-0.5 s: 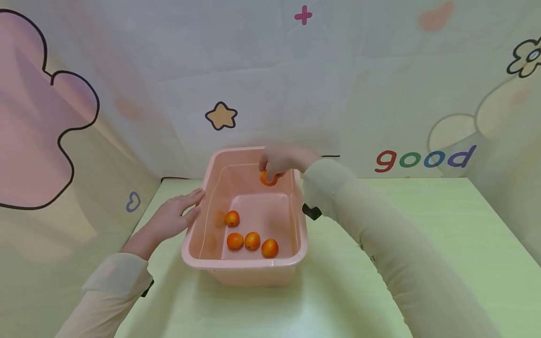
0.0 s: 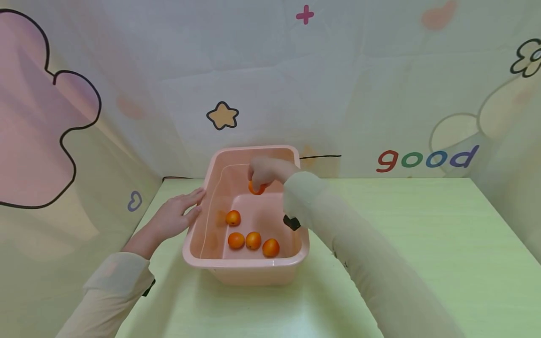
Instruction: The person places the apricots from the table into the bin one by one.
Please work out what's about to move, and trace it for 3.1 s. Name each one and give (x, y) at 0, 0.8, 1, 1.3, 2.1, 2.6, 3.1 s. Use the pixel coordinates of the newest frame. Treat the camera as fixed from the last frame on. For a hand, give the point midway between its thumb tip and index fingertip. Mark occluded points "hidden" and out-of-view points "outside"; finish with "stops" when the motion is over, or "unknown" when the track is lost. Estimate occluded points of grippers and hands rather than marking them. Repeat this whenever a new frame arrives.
orange apricot: (257, 187) (253, 205) (252, 206) (252, 207) (255, 214) (259, 222) (259, 222)
right hand: (257, 189) (252, 206) (251, 206) (247, 206) (252, 201) (251, 205) (254, 189)

